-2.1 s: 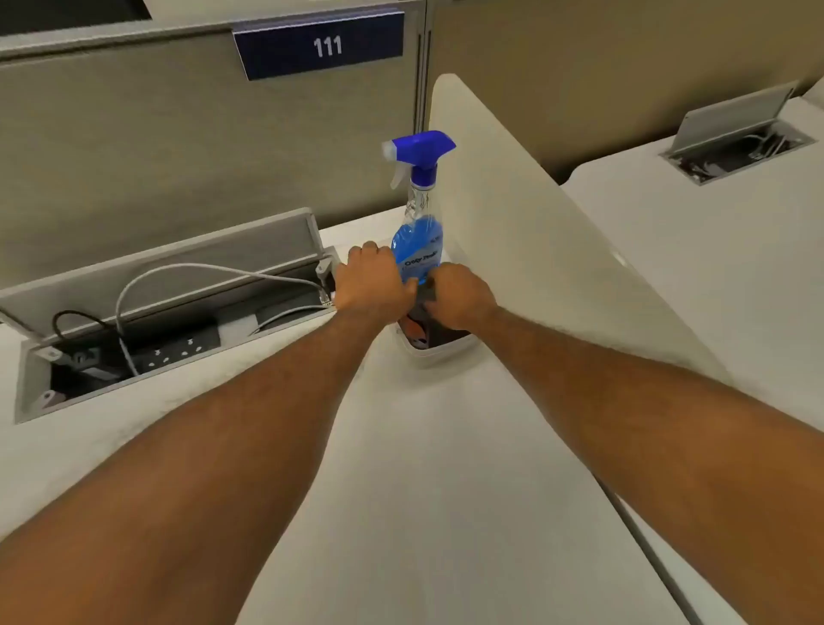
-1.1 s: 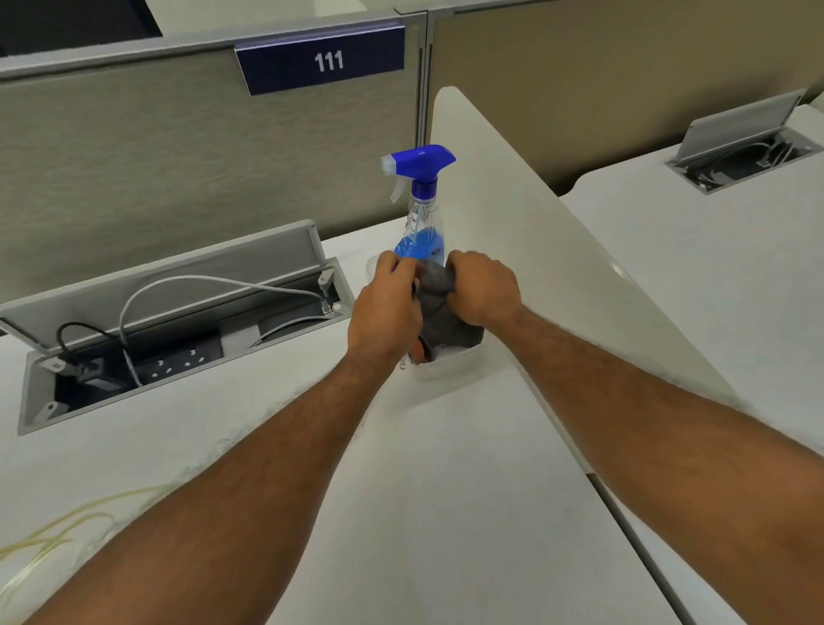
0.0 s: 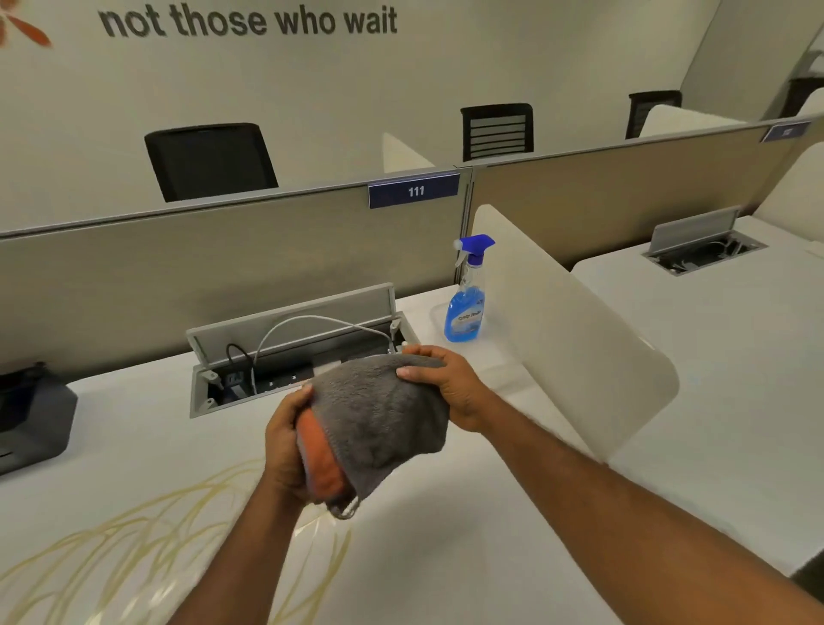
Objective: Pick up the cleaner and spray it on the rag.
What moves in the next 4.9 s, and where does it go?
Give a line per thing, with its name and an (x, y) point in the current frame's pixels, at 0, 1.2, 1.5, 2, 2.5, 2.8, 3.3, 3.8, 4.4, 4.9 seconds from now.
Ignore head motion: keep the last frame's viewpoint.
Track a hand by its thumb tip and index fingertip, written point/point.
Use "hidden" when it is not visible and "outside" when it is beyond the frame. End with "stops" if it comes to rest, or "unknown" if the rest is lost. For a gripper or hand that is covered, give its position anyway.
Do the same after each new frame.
gray and orange rag: (371, 423) (356, 431) (350, 435) (330, 436) (305, 464) (295, 481) (288, 482) (285, 483) (314, 466) (334, 464)
blue spray bottle: (467, 295) (467, 297) (473, 285) (493, 334) (470, 515) (463, 536) (468, 551) (493, 536) (520, 445) (519, 410)
left hand: (313, 385)/(341, 386) (336, 422)/(342, 410) (327, 423)/(332, 408) (301, 429)/(310, 403) (271, 466)/(306, 431) (264, 483)/(300, 447) (256, 486)/(297, 443) (251, 485)/(290, 443) (282, 465)/(305, 439) (306, 463)/(325, 435)
right hand: (396, 370)/(400, 353) (460, 279)/(472, 267) (465, 267)/(481, 257) (468, 304)/(469, 280) (404, 500)/(405, 474) (389, 525)/(404, 509) (388, 553)/(403, 535) (428, 524)/(436, 507) (502, 410)/(500, 393) (517, 365)/(521, 352)

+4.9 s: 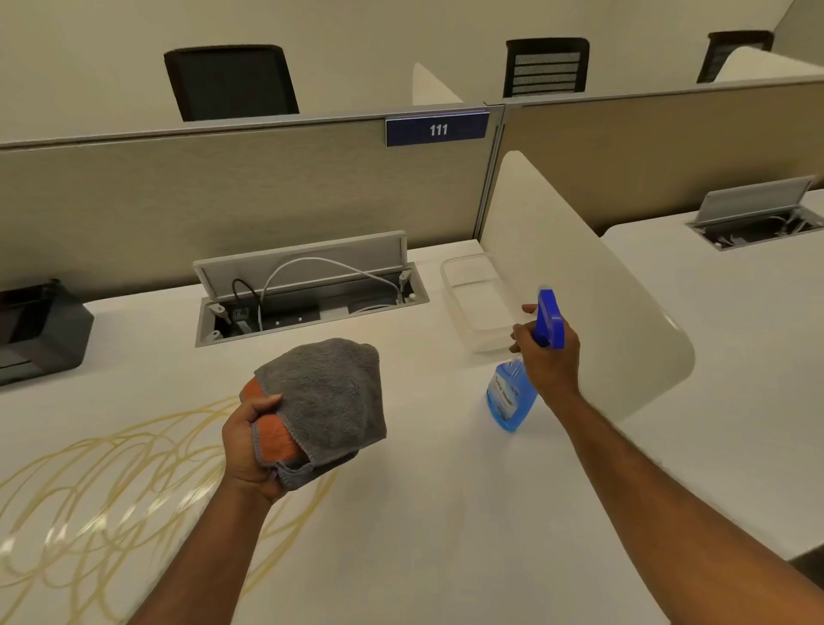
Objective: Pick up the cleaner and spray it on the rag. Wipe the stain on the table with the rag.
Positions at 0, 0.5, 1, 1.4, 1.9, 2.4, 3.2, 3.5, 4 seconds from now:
gray and orange rag: (319, 405) (318, 425) (245, 517) (128, 616) outside outside (81, 583) (92, 565) (81, 546)
left hand: (290, 401)/(314, 376) (289, 419)/(318, 392) (215, 482)/(259, 474) (58, 556)/(177, 546) outside/(88, 606) outside outside (51, 621)/(57, 560) (40, 615)/(43, 552)
right hand: (520, 328)/(526, 314) (510, 385)/(562, 360) (246, 589)/(257, 527) outside/(148, 614) (129, 578)/(95, 588) (174, 515)/(135, 536) (155, 494)/(182, 465) (77, 568)/(166, 501) (88, 539)/(120, 488)

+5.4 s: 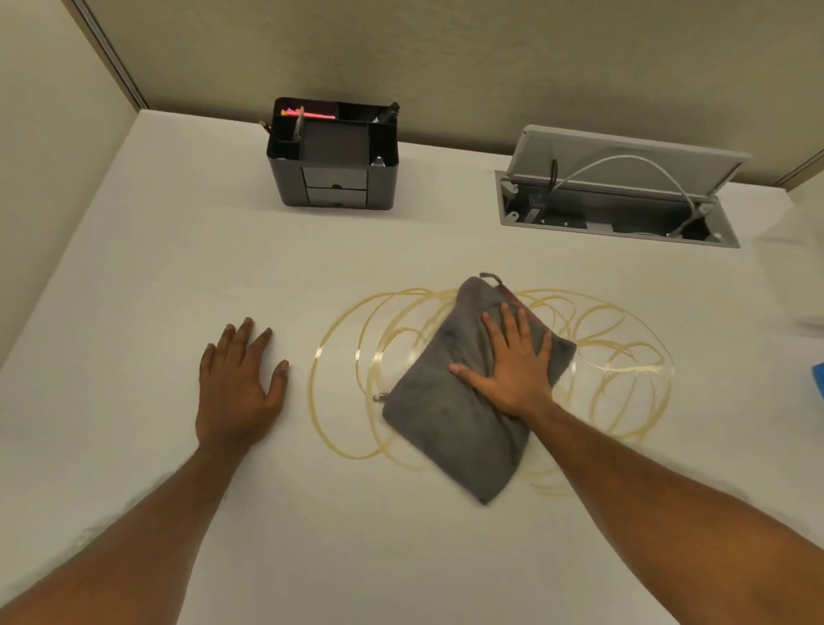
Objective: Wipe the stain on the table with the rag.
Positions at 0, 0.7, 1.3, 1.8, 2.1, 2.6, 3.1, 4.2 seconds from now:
gray and orange rag: (474, 387) (465, 388) (446, 366) (450, 380) (394, 361) (419, 342) (428, 374) (391, 426)
right hand: (455, 361)/(489, 308) (470, 322)/(485, 298) (434, 309)/(459, 274) (455, 325)/(458, 289) (361, 321)/(371, 282) (390, 300)/(417, 254) (406, 325)/(425, 277) (355, 395)/(348, 342)

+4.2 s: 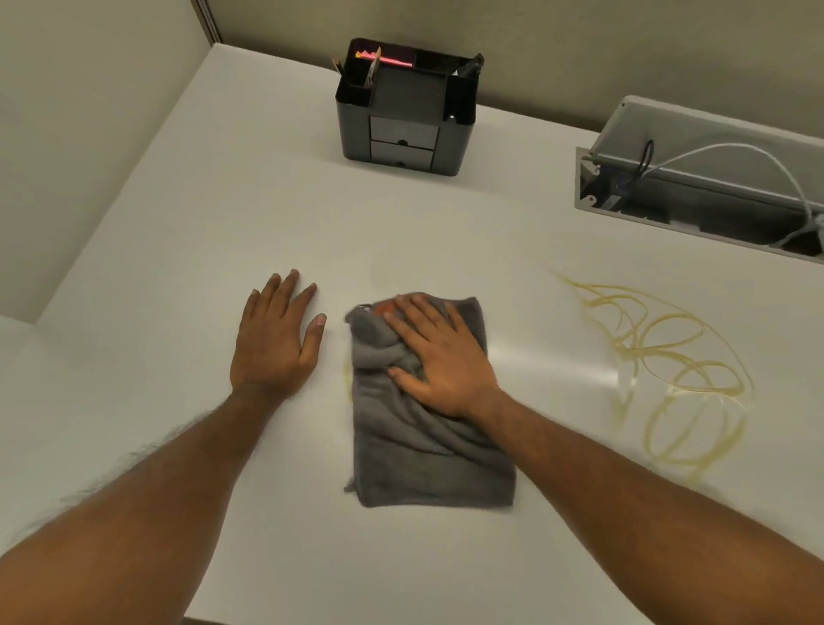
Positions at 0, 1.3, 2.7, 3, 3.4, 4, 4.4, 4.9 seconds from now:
gray and orange rag: (425, 405) (413, 457) (458, 441) (377, 427) (449, 428) (423, 294) (371, 321) (452, 454)
left hand: (316, 316)/(307, 286) (318, 321)/(307, 287) (316, 322)/(308, 288) (310, 314)/(302, 284) (305, 318)/(303, 291) (308, 314)/(302, 287) (309, 310)/(290, 274) (308, 319)/(297, 283)
right hand: (393, 366)/(393, 310) (380, 415)/(376, 363) (430, 386)/(446, 329) (331, 401)/(347, 338) (441, 369)/(441, 321) (396, 252)/(408, 210) (333, 300)/(332, 253) (416, 419)/(401, 364)

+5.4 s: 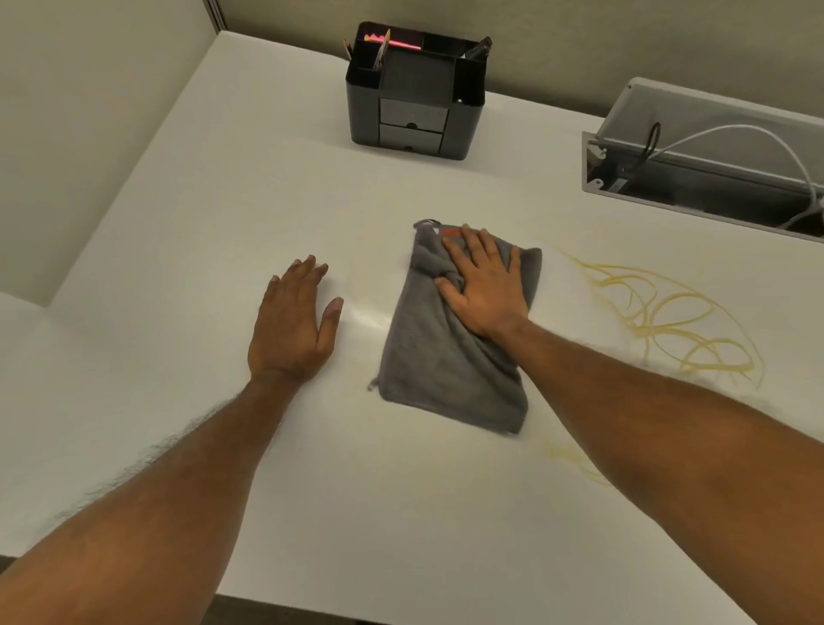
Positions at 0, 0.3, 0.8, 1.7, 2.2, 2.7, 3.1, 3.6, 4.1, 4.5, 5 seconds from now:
gray and orange rag: (460, 327) (411, 317) (400, 427) (474, 497) (527, 386) (539, 406) (569, 366) (615, 408) (563, 386) (634, 364) (662, 428)
left hand: (335, 298)/(320, 267) (331, 296)/(316, 264) (312, 294)/(303, 264) (333, 302)/(319, 275) (344, 306)/(322, 277) (445, 295)/(428, 269) (481, 309)/(468, 274) (496, 305)/(478, 275) (490, 302)/(477, 275) stops
right hand: (439, 275)/(449, 235) (372, 283)/(386, 237) (351, 406)/(343, 351) (441, 443)/(448, 378) (518, 331)/(539, 285) (511, 393)/(534, 341) (543, 346)/(572, 306) (610, 382)/(619, 350) (558, 369)/(562, 336) (650, 348)/(649, 314) (684, 416)/(683, 383)

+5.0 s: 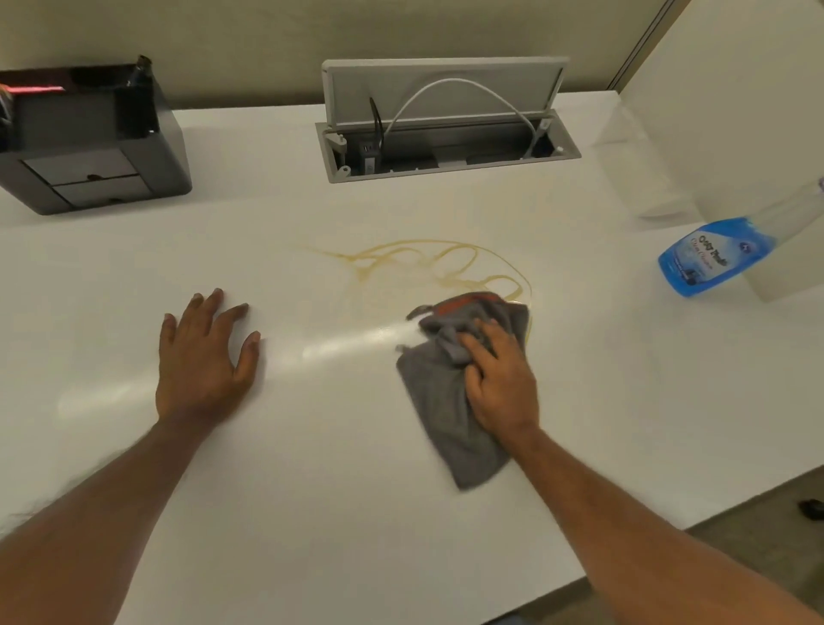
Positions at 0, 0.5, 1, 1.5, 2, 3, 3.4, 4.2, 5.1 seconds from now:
gray and orange rag: (463, 381) (453, 380) (482, 291) (411, 254) (321, 305) (478, 267) (349, 260) (462, 336) (287, 294)
left hand: (250, 337)/(239, 311) (249, 336)/(239, 312) (254, 336)/(241, 312) (254, 335)/(241, 311) (247, 330)/(230, 308) (247, 331)/(234, 308) (248, 328)/(226, 300) (232, 327)/(209, 295) (235, 324)/(210, 297)
right hand: (475, 363)/(467, 333) (422, 383)/(441, 319) (451, 286)/(482, 238) (379, 253)/(400, 203) (288, 325)/(293, 263) (451, 252)/(502, 210) (313, 242)/(348, 194) (460, 320)/(473, 275) (247, 292)/(261, 244)

